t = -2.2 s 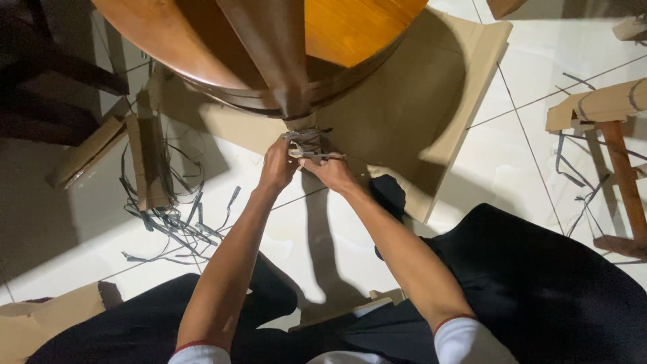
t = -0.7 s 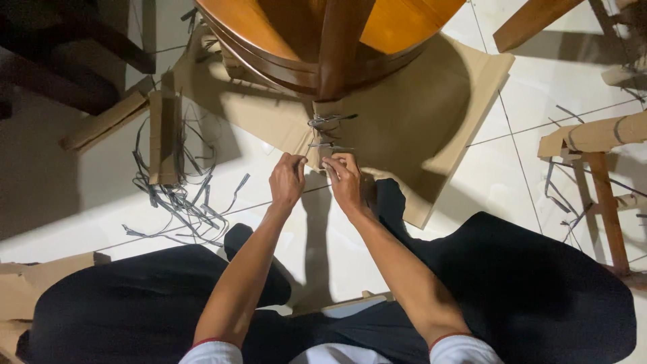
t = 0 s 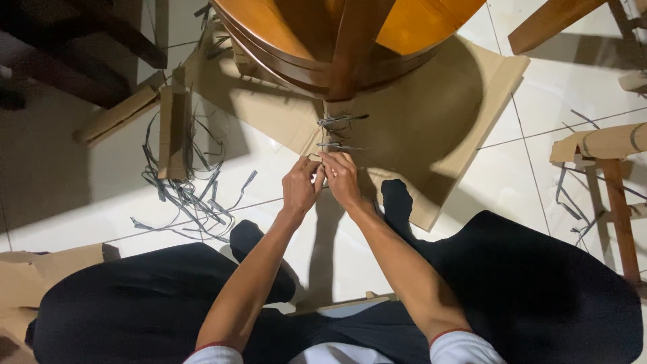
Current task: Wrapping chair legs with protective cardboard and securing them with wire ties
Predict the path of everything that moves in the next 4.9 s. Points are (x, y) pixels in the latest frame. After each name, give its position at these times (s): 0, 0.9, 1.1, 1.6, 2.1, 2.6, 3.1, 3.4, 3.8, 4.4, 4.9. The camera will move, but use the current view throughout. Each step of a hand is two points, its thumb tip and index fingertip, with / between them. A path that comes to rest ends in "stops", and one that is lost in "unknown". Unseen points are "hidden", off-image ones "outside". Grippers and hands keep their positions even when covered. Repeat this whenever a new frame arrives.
gray wire tie: (318, 161) (325, 154) (324, 154) (324, 159) (327, 159) (325, 156) (326, 149) (330, 153) (328, 149) (327, 148) (322, 162)
left hand: (320, 167)/(318, 169) (320, 160)/(323, 153) (321, 157)/(318, 154) (322, 156)/(328, 164) (327, 155)/(330, 161) (313, 148)/(313, 150) (287, 138)/(283, 140) (303, 138)/(306, 137) (316, 146)/(313, 149) (315, 147)/(311, 148) (321, 154)/(323, 150)
right hand: (325, 163)/(318, 156) (331, 161)/(323, 156) (331, 160)/(324, 153) (331, 163)/(325, 154) (330, 162)/(328, 159) (336, 158)/(334, 160) (349, 157)/(348, 156) (348, 159)/(349, 158) (341, 156)/(337, 156) (339, 152)/(335, 159) (324, 163)/(320, 164)

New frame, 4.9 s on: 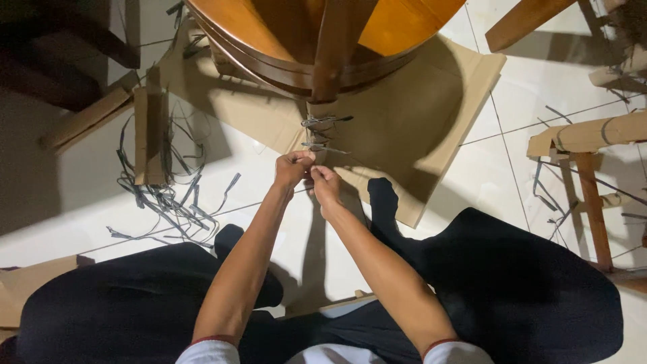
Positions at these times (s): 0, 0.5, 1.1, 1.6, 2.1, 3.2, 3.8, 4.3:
left hand: (309, 159)/(310, 155) (312, 158)/(311, 155) (311, 159)/(311, 156) (312, 161)/(312, 160) (310, 161)/(314, 161) (312, 159)/(313, 158) (278, 172)/(276, 170) (259, 205)/(253, 203)
right hand: (312, 168)/(308, 169) (318, 160)/(314, 158) (320, 163)/(317, 163) (316, 157)/(320, 156) (316, 163)/(311, 156) (318, 155)/(318, 160) (328, 165)/(325, 173) (281, 196)/(278, 198)

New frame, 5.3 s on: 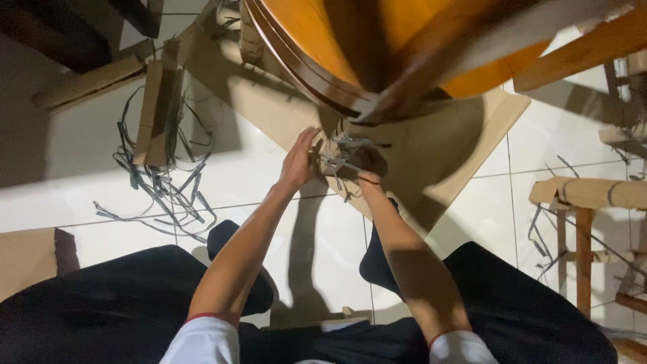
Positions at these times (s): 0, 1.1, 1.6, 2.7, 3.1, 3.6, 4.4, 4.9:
gray wire tie: (323, 157) (328, 173) (328, 175) (324, 171) (328, 172) (326, 174) (326, 172) (331, 169)
left hand: (311, 164)/(316, 133) (326, 175)/(324, 181) (325, 174)/(323, 174) (320, 166)/(323, 165) (323, 169)/(322, 174) (327, 172)/(326, 173) (319, 174)/(322, 171) (315, 160)/(309, 166)
right hand: (356, 171)/(358, 161) (332, 168)/(330, 166) (328, 169)/(329, 166) (323, 180)/(321, 180) (331, 181)/(329, 181) (336, 169)/(334, 167) (336, 168)/(330, 168) (354, 176)/(347, 172)

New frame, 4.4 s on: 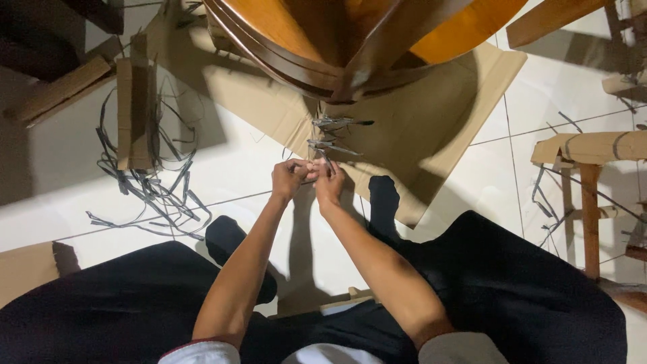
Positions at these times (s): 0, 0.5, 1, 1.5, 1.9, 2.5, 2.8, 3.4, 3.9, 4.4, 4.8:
gray wire tie: (312, 167) (316, 162) (323, 159) (319, 157) (321, 159) (320, 161) (319, 166) (317, 165) (317, 162) stops
left hand: (307, 169)/(309, 165) (300, 155)/(295, 162) (310, 162)/(310, 155) (308, 159)/(311, 160) (311, 161)/(311, 161) (309, 157)/(305, 161) (313, 159)/(310, 164) (313, 160)/(314, 161) (316, 162)/(317, 162) (313, 162)/(314, 160) (310, 161)/(309, 155)
right hand: (322, 161)/(316, 162) (343, 167)/(336, 164) (335, 164)/(335, 165) (325, 157)/(326, 168) (330, 165)/(326, 165) (327, 172)/(325, 173) (318, 173)/(314, 170) (318, 171)/(312, 172) (321, 160)/(331, 160) (321, 156)/(324, 159) (321, 157)/(322, 160)

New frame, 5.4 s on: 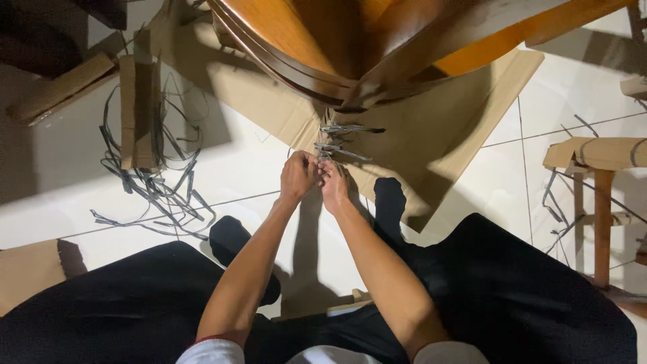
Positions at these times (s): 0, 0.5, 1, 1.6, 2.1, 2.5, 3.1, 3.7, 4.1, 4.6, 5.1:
gray wire tie: (320, 163) (322, 163) (321, 163) (317, 164) (334, 161) stops
left hand: (312, 162)/(310, 164) (314, 164)/(310, 164) (311, 162)/(308, 162) (302, 157)/(301, 159) (300, 168)/(299, 164) (289, 84)/(262, 63) (361, 57)/outside (130, 174)/(119, 156) (115, 180)/(103, 155) outside/(15, 124) (149, 147)/(153, 155)
right hand: (325, 160)/(324, 163) (325, 159)/(331, 161) (327, 159)/(330, 160) (334, 163)/(334, 164) (341, 175)/(341, 178) (435, 87)/(433, 89) outside (436, 42)/outside (439, 38)/outside (441, 45)/(434, 16) (423, 94)/(441, 82)

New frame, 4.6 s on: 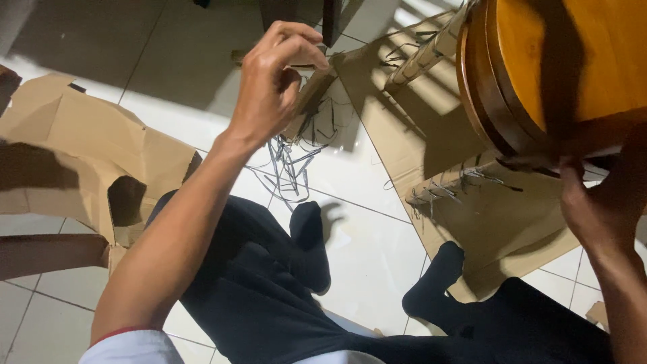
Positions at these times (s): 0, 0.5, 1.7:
folded cardboard sleeve: (310, 101) (310, 101) (435, 181)
left hand: (294, 68)/(322, 67) (285, 119)/(281, 127) (428, 155)/(435, 149)
right hand: (577, 159)/(584, 140) (543, 184)/(557, 183) (453, 241)/(480, 181)

